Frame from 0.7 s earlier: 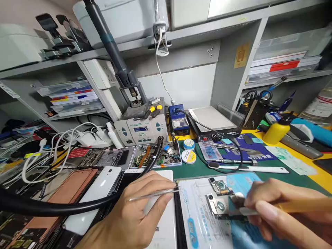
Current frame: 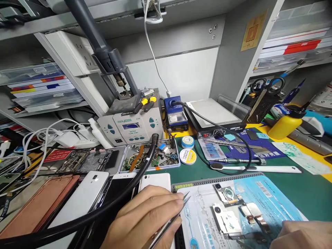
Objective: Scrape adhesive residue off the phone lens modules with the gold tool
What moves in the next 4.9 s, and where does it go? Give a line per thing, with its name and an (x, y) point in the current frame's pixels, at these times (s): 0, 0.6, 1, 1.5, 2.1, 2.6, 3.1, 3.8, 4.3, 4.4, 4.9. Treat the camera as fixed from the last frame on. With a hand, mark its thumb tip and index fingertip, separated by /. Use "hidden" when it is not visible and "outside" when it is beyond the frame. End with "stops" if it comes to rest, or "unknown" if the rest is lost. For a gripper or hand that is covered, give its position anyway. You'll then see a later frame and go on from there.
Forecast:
silver metal tweezers: (160, 222) (173, 225) (161, 238) (159, 223) (153, 204) (161, 199) (161, 197) (158, 200) (157, 202) stops
gold-handled craft knife: hidden hidden (309, 209) (197, 149) (312, 145) (188, 157) (185, 159) (183, 159) (186, 157) (186, 156) (192, 154)

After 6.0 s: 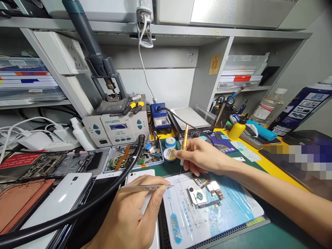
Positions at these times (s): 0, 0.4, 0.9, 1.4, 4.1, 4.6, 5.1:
silver metal tweezers: (146, 188) (146, 189) (156, 193) (154, 187) outside outside outside
gold-handled craft knife: (185, 146) (187, 144) (227, 157) (230, 167) hidden outside outside
left hand: (160, 187)/(170, 187) (160, 190)/(170, 188) (169, 190)/(179, 181) (168, 186)/(178, 178) outside outside outside
right hand: (171, 152)/(183, 163) (173, 152)/(186, 165) (215, 157)/(226, 170) (218, 165)/(234, 182) unknown

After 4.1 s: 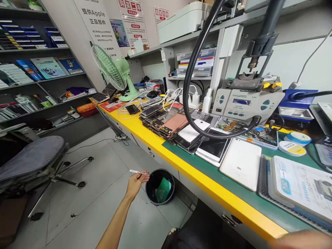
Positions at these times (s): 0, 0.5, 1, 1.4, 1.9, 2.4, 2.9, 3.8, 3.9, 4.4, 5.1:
silver metal tweezers: (138, 172) (137, 174) (137, 172) (138, 171) (139, 171) (168, 164) (269, 140) (273, 153) (273, 153) (273, 153) (281, 153)
gold-handled craft knife: hidden (161, 177) (157, 175) (158, 173) (160, 173) (212, 183) hidden hidden hidden hidden outside

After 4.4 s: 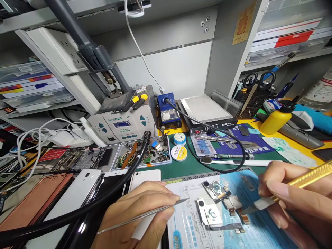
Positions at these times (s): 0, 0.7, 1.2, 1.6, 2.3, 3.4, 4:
gold-handled craft knife: hidden (226, 164) (220, 167) stops
left hand: (163, 206)/(177, 201) (165, 211)/(177, 208) stops

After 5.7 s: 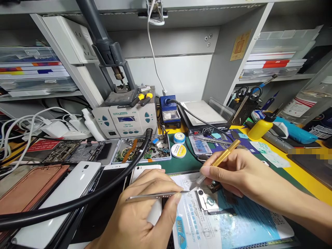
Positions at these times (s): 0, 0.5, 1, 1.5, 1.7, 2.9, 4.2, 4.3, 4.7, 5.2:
silver metal tweezers: (158, 195) (157, 194) (155, 193) (151, 193) (151, 192) (154, 193) (154, 197) (154, 197) (153, 200) (154, 196)
left hand: (172, 192)/(183, 196) (171, 192)/(182, 194) (172, 192)/(183, 194) (170, 190)/(181, 192) (168, 189)/(179, 190) (168, 192)/(180, 194) (170, 194)/(182, 194) (170, 194)/(181, 193) (169, 195)/(184, 197) (168, 196)/(181, 196)

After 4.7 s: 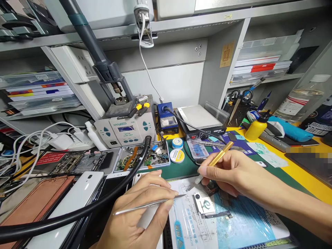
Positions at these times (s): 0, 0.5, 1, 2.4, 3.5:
right hand: (195, 173)/(206, 183) (193, 177)/(204, 188) stops

